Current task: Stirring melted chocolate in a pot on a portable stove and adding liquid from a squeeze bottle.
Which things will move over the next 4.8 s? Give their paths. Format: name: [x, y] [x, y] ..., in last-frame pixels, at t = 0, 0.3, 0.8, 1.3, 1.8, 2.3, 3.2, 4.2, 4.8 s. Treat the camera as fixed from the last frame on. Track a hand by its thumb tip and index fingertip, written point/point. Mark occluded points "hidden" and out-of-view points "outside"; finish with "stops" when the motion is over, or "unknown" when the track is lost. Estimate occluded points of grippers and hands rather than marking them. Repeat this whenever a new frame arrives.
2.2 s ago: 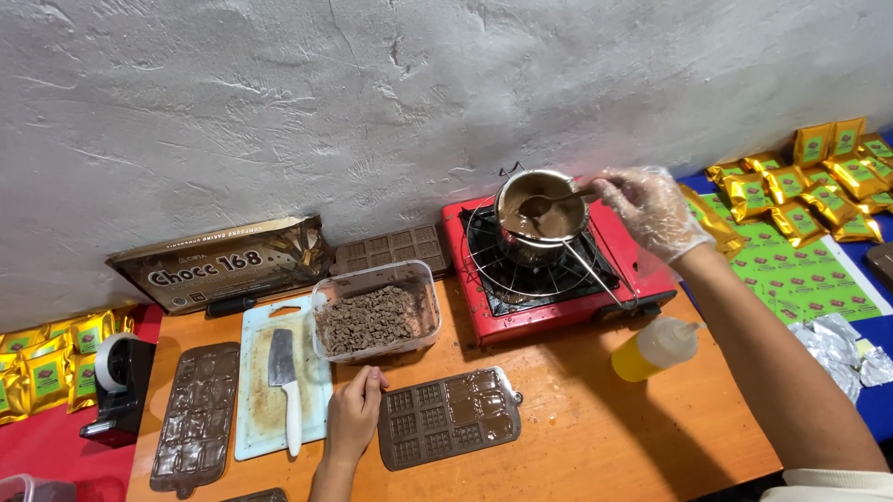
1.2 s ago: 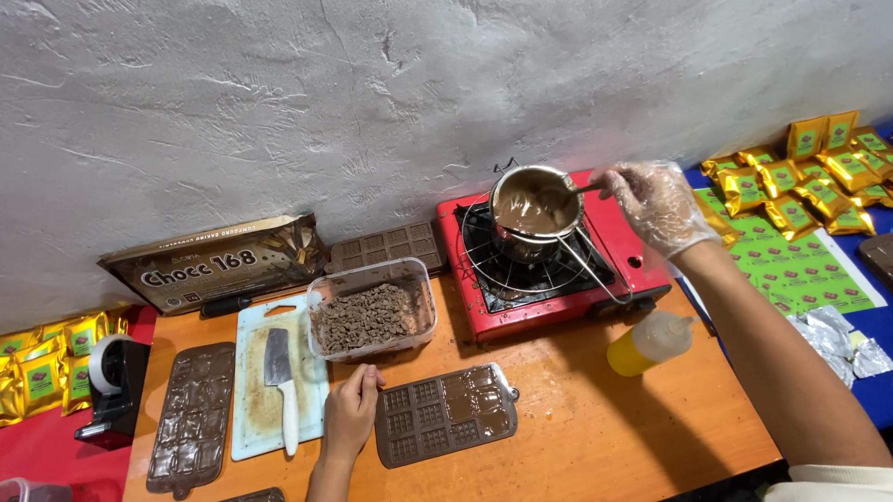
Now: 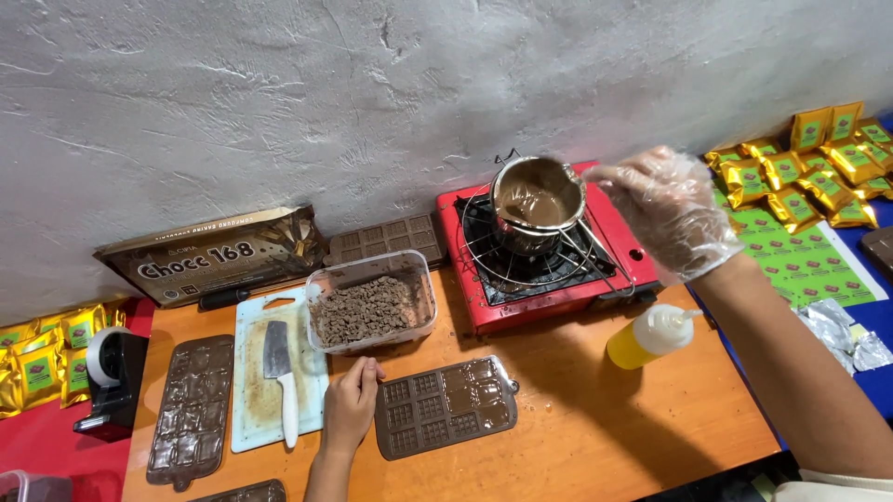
chocolate-coated metal spoon: [573, 181] [552, 200] [562, 174] [577, 192] [594, 139] [574, 178] [573, 189] [566, 206] [549, 197]
right hand: [598, 180]/[585, 176] [571, 195]/[560, 192] [591, 167]/[581, 170] [621, 173]/[604, 177] [656, 138]/[633, 140] [601, 176]/[591, 175] [611, 170]/[592, 181] [591, 184]/[577, 197] [568, 196]/[557, 188]

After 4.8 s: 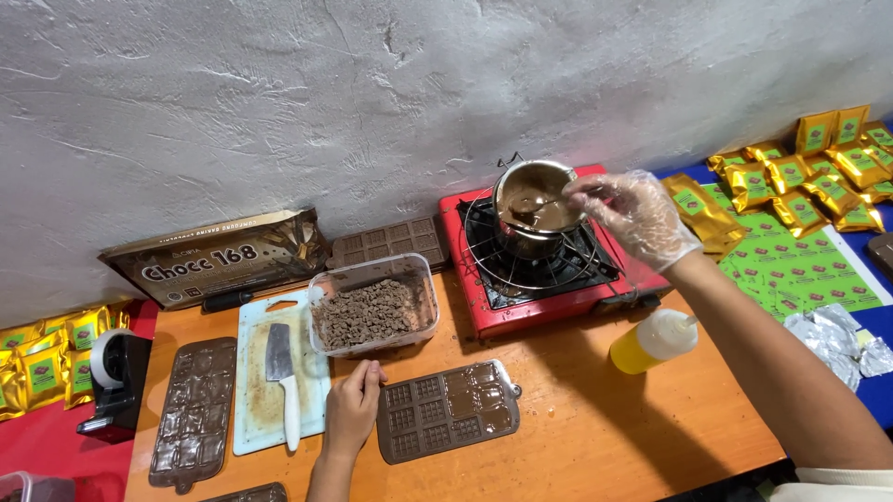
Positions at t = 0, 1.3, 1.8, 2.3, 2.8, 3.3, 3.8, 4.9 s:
chocolate-coated metal spoon: [551, 202] [559, 194] [576, 183] [578, 187] [583, 195] [589, 188] [573, 182] [583, 187]
right hand: [571, 201]/[560, 193] [584, 182]/[572, 179] [603, 164]/[591, 168] [605, 165]/[581, 179] [620, 160]/[597, 178] [630, 153]/[610, 172] [609, 162]/[591, 171] [626, 160]/[602, 175]

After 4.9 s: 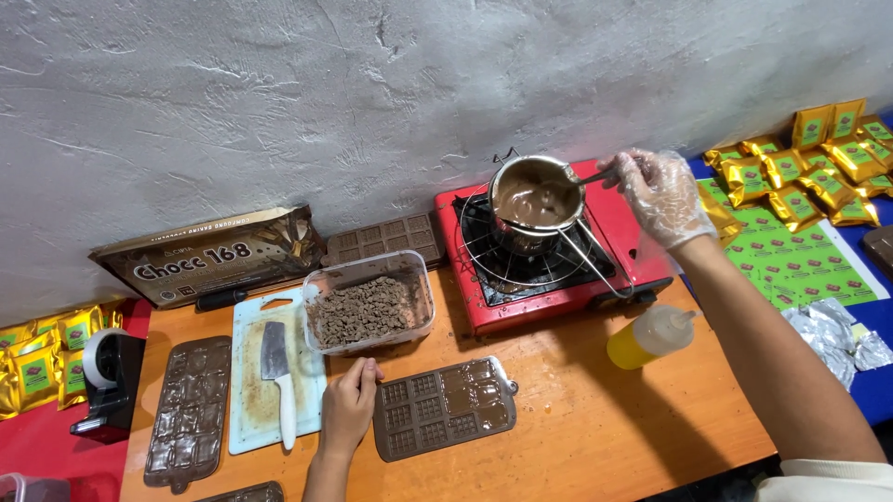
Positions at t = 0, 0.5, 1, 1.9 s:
chocolate-coated metal spoon: [579, 183] [571, 182] [578, 196] [574, 201]
right hand: [622, 155]/[598, 170] [609, 157]/[588, 172] [616, 169]/[596, 183] [609, 189]/[604, 191]

